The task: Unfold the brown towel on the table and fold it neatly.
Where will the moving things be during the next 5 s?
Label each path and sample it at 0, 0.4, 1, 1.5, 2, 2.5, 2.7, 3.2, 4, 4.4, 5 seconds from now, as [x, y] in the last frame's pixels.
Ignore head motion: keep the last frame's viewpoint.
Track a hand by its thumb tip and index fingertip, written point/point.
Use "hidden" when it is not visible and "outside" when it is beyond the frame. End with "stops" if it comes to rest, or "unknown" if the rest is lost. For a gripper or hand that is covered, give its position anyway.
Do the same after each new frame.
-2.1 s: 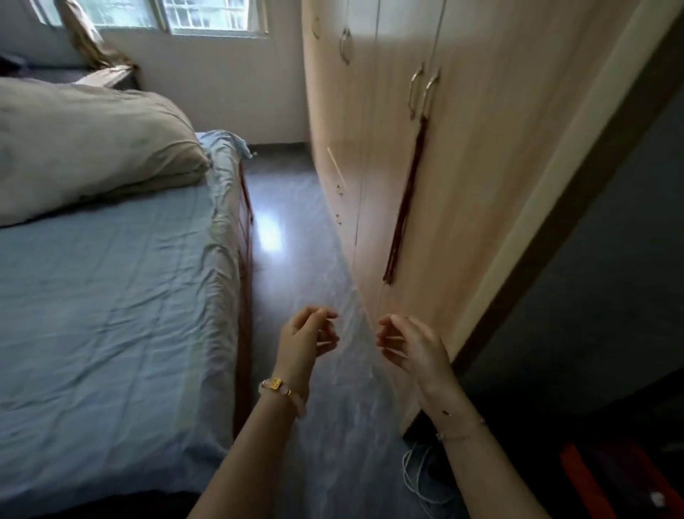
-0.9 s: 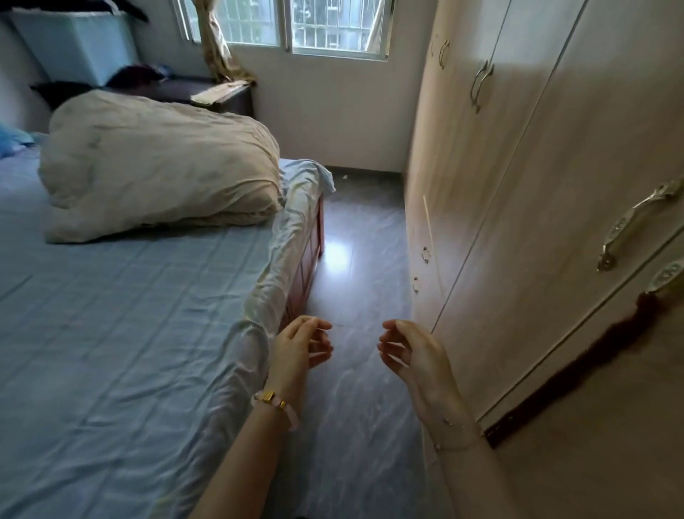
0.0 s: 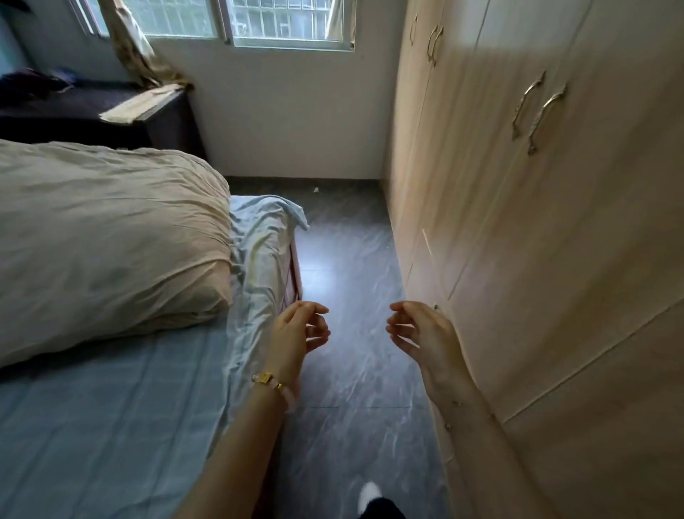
left hand: [315, 306]/[327, 312] [327, 223]/[336, 223] [332, 153]/[339, 152] [305, 103]/[313, 104] [275, 95]/[282, 94] [245, 84]/[251, 82] [222, 87]/[229, 84] [156, 85]/[163, 82] [95, 87]/[101, 86] [94, 92]/[99, 91] [95, 97]/[98, 98]
right hand: [405, 306]/[389, 309] [389, 221]/[378, 223] [375, 146]/[367, 150] [344, 101]/[338, 104] [307, 88]/[302, 91] [267, 77]/[264, 76] [245, 81]/[242, 79] [173, 79]/[169, 79] [127, 86]/[124, 89] [125, 89]/[121, 89] [118, 94]/[114, 95]

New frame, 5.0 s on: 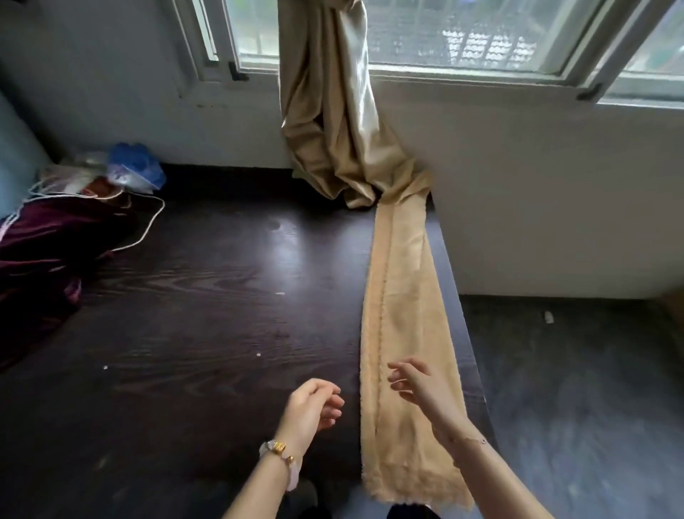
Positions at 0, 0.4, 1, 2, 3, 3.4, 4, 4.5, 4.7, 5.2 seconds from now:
brown towel: [406, 319] [406, 319] [406, 312] [366, 317] [342, 325] [319, 333] [274, 328] [241, 321] [236, 324] [226, 331]
left hand: [329, 388]/[341, 394] [345, 400]/[352, 395] [367, 389]/[363, 405] [272, 347]/[287, 354] [227, 369]/[238, 373] [182, 363]/[199, 370] [123, 335]/[143, 333] [90, 322]/[113, 314] [98, 326]/[115, 314] [94, 375]/[131, 318]
right hand: [397, 365]/[385, 366] [388, 389]/[385, 385] [374, 387]/[380, 387] [395, 410]/[379, 398] [334, 450]/[328, 438] [310, 475]/[306, 450] [260, 490]/[276, 450] [187, 484]/[224, 454] [187, 475]/[215, 452] [143, 446]/[183, 423]

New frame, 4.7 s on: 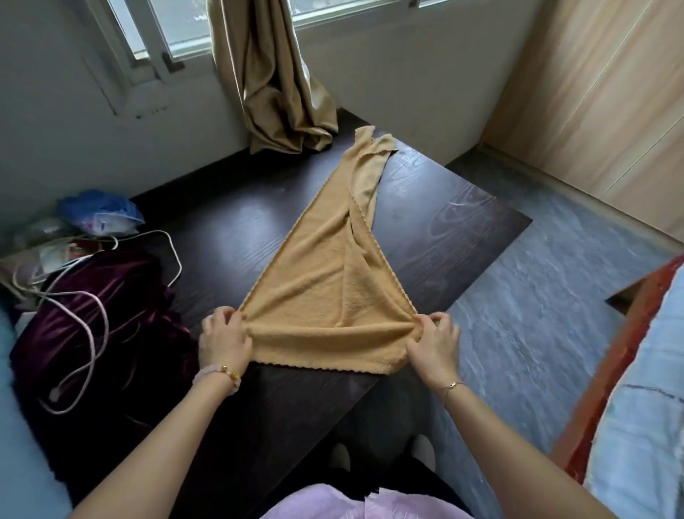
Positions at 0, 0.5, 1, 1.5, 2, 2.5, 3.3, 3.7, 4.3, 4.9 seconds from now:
brown towel: [335, 260] [329, 270] [321, 270] [330, 265] [348, 256] [357, 250] [366, 237] [368, 231] stops
left hand: [241, 333]/[241, 319] [277, 364]/[257, 312] [275, 331]/[264, 303] [305, 256]/[302, 239] [306, 251]/[297, 235] [305, 248]/[291, 231] [329, 199]/[322, 190] [327, 201]/[321, 190] [325, 205]/[319, 194] [324, 207]/[319, 196]
right hand: [417, 335]/[415, 317] [373, 353]/[379, 323] [374, 328]/[376, 312] [353, 240]/[361, 240] [426, 241]/[425, 247] [440, 251]/[445, 244] [405, 200]/[416, 187] [405, 199]/[417, 187] [415, 157]/[423, 150] [413, 149]/[414, 147]

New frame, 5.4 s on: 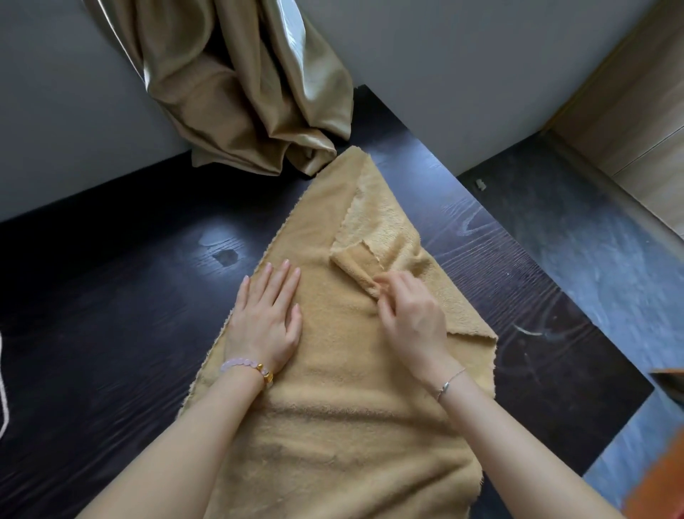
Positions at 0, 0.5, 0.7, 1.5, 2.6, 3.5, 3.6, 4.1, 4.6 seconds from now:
brown towel: [347, 357] [349, 354] [356, 352] [366, 343] [356, 337] stops
right hand: [382, 294]/[376, 283] [394, 257]/[394, 259] [459, 227]/[455, 230] [486, 205]/[485, 193] [346, 161]/[349, 156] [360, 141]/[347, 136] [357, 134]/[342, 133] [366, 143]/[355, 120] [417, 184]/[428, 162]

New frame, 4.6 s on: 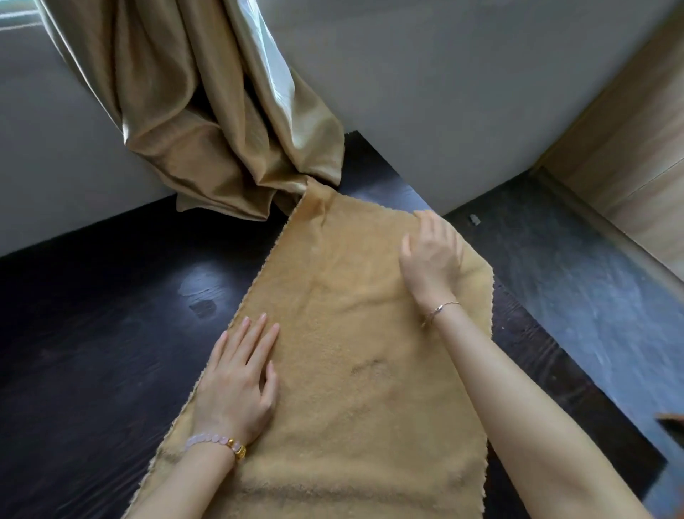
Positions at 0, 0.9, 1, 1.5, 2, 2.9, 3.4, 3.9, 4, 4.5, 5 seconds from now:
brown towel: [342, 398] [345, 403] [346, 404] [346, 400] [346, 396] [319, 484] outside outside outside outside hidden
left hand: [270, 361]/[275, 328] [272, 362]/[275, 326] [272, 362]/[275, 326] [272, 362]/[275, 328] [272, 362]/[275, 328] outside/[276, 500] outside outside outside outside unknown
right hand: [408, 234]/[419, 211] [406, 314]/[411, 301] [403, 302]/[417, 281] [498, 238]/[503, 227] [428, 281]/[439, 256] outside outside outside outside outside unknown

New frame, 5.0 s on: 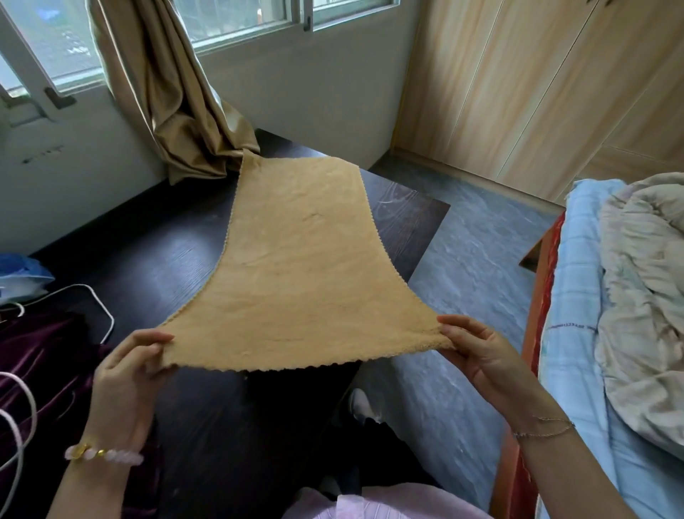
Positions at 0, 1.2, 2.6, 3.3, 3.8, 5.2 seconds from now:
brown towel: [305, 273] [296, 279] [296, 283] [309, 231] [319, 188] [305, 209]
left hand: [160, 346]/[171, 341] [168, 312]/[179, 305] [194, 307]/[199, 303] [226, 225]/[232, 218] [228, 131]/[237, 133] [235, 166]/[227, 165]
right hand: [448, 337]/[438, 324] [448, 319]/[428, 298] [424, 304]/[414, 295] [394, 201]/[389, 209] [388, 147]/[381, 146] [349, 158]/[352, 156]

